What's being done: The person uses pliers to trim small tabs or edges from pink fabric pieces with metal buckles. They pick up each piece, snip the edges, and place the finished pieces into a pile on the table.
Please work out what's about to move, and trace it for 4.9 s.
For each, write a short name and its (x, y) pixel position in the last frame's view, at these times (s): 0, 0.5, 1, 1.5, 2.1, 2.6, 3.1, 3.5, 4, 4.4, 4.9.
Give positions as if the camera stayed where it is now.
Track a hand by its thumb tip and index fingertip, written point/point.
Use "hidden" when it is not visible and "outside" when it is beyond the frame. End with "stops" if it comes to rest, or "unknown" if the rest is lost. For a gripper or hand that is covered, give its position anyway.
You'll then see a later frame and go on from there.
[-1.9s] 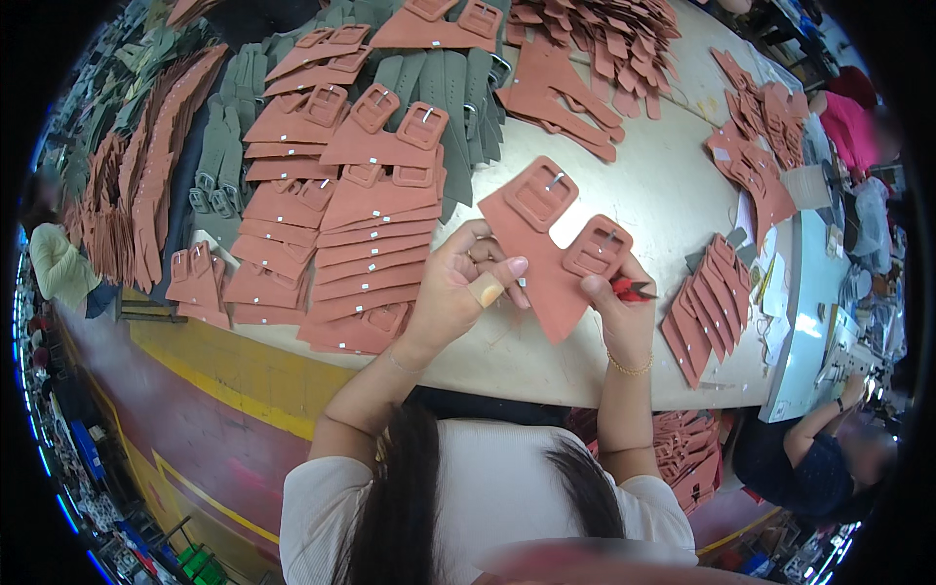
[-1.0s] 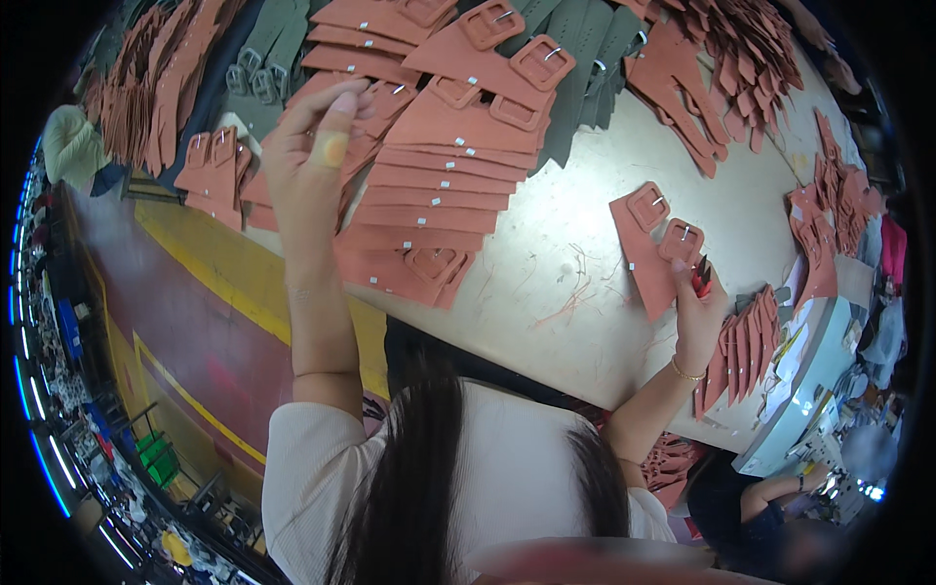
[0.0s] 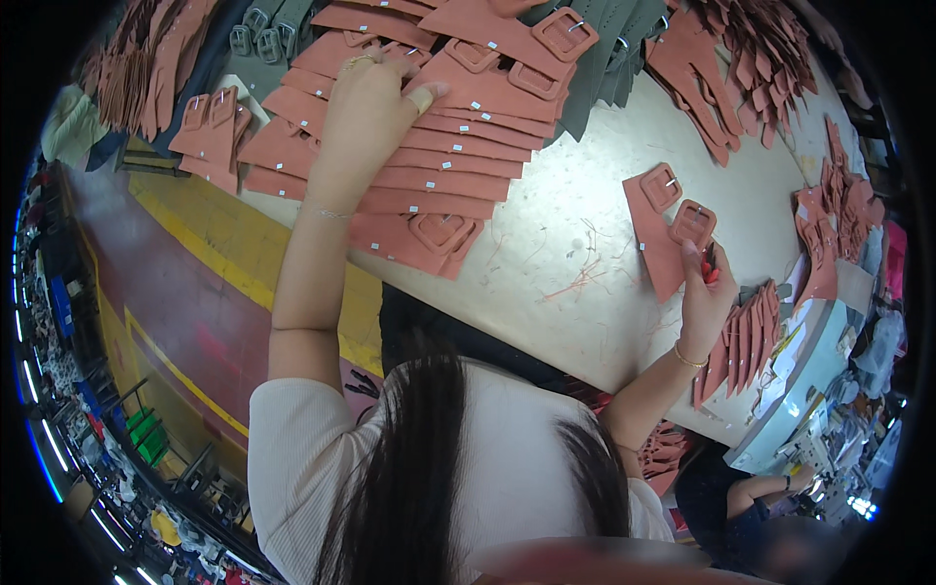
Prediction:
red thread snips: (711, 266) (742, 299) (678, 283) (674, 272) (712, 280) (718, 312) (764, 379) (758, 372) (758, 376) (760, 385) (762, 342)
pink double-buckle piece: (665, 230) (668, 255) (562, 228) (577, 226) (221, 100) (207, 107) stops
pink double-buckle piece: (351, 61) (428, 125) (575, 252) (572, 264) (208, 115) hidden hidden hidden hidden hidden hidden
fanned stack of pink buckle pieces: (739, 341) (739, 341) (739, 341) (739, 341) (739, 341) (739, 341) (739, 341) (736, 342) (741, 347) (742, 345) (699, 276)
left hand: (433, 83)/(406, 69) (360, 101)/(351, 106) (536, 177)/(547, 168) (559, 213)/(563, 174) (178, 105)/(184, 94) (169, 100)/(150, 93) (570, 167)/(579, 138) (703, 309)/(689, 314) (716, 333)/(705, 322) (711, 338)/(708, 312) (630, 293)/(630, 249)
right hand: (688, 242)/(694, 238) (713, 256)/(709, 256) (630, 261)/(628, 249) (643, 250)/(640, 235) (697, 250)/(683, 237) (694, 301)/(710, 282) (764, 354)/(758, 353) (753, 346)/(750, 345) (746, 345)/(738, 346) (751, 354)/(748, 349) (729, 293)/(729, 285)

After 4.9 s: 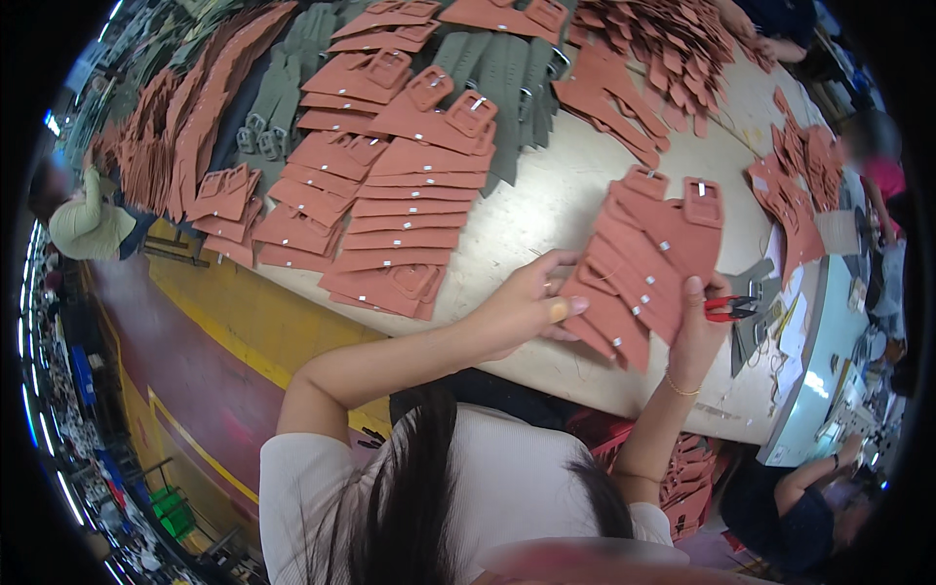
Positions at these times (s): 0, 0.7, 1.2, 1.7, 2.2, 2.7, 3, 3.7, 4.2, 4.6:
red thread snips: (728, 309) (713, 296) (708, 297) stops
fanned stack of pink buckle pieces: (641, 266) (559, 268) stops
pink double-buckle piece: (505, 15) (505, 15) (505, 15) (505, 15) (505, 15) (522, 16) outside (455, 123) (431, 112) (436, 119)
pink double-buckle piece: (436, 114) (436, 114) (436, 114) (436, 114) (436, 114) (436, 114) (441, 119) (442, 134) (429, 123) (440, 133)
left hand: (583, 302)/(582, 266) (505, 315)/(501, 268) (534, 325)/(548, 293) (310, 139)/(332, 130) (332, 133)/(341, 125) (411, 117)/(396, 99) (412, 110)/(402, 101) (383, 139)/(399, 129) (366, 132)/(374, 107) (374, 120)/(380, 113)
right hand: (689, 279)/(692, 274) (700, 295)/(716, 290) (666, 270)/(689, 243) (594, 224)/(596, 184) (577, 41)/(585, 31) (556, 8)/outside outside (484, 119)/(503, 94) (473, 98)/(492, 71) (476, 108)/(495, 82)

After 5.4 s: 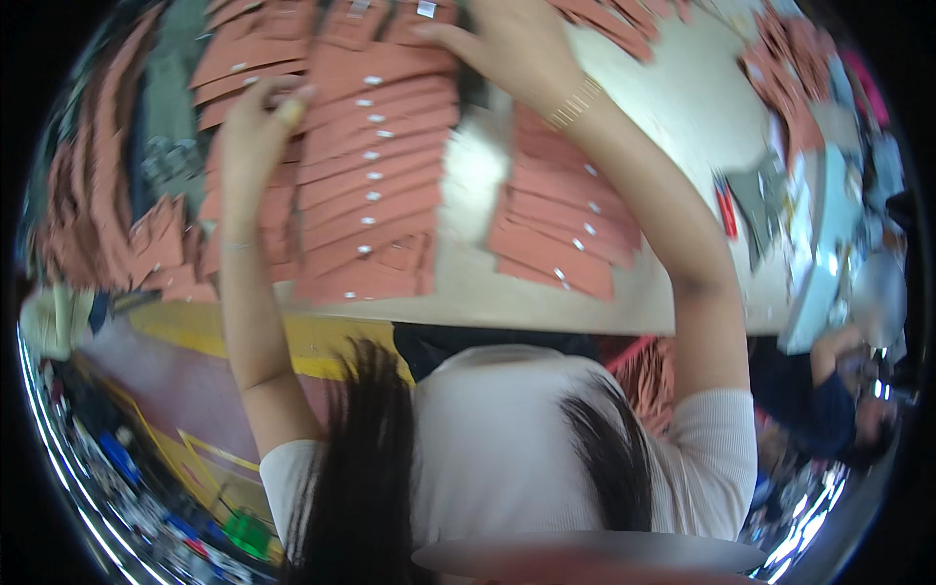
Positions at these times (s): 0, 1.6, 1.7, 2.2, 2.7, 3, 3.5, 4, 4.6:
small bunch of pink buckle pieces: outside outside outside outside (164, 3) (173, 16) (345, 14) (357, 17) (357, 15)
left hand: (304, 91)/(294, 89) (180, 124)/(197, 99) (180, 124)/(195, 101) (190, 119)/(199, 113) (196, 116)/(202, 109) (201, 112)/(205, 107) (204, 110)/(206, 106) (205, 111)/(204, 106) (187, 121)/(191, 116)
right hand: (442, 25)/outside outside outside outside unknown

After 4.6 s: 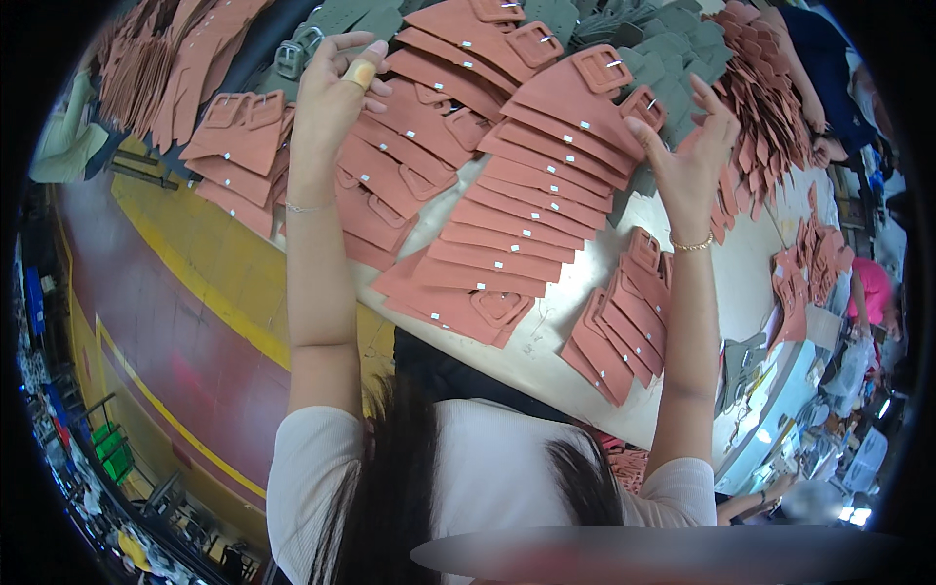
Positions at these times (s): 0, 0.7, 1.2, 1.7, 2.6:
small stack of pink buckle pieces: (471, 53) (460, 51) (461, 46) (463, 44) (655, 75)
left hand: (381, 44)/(372, 41) (401, 54)/(373, 51) (428, 47)/(376, 21) (443, 17)/(414, 0) outside
right hand: (629, 117)/(678, 79) (480, 78)/(500, 33) (479, 69)/(499, 39) (476, 69)/(490, 50) (712, 284)/(710, 273)

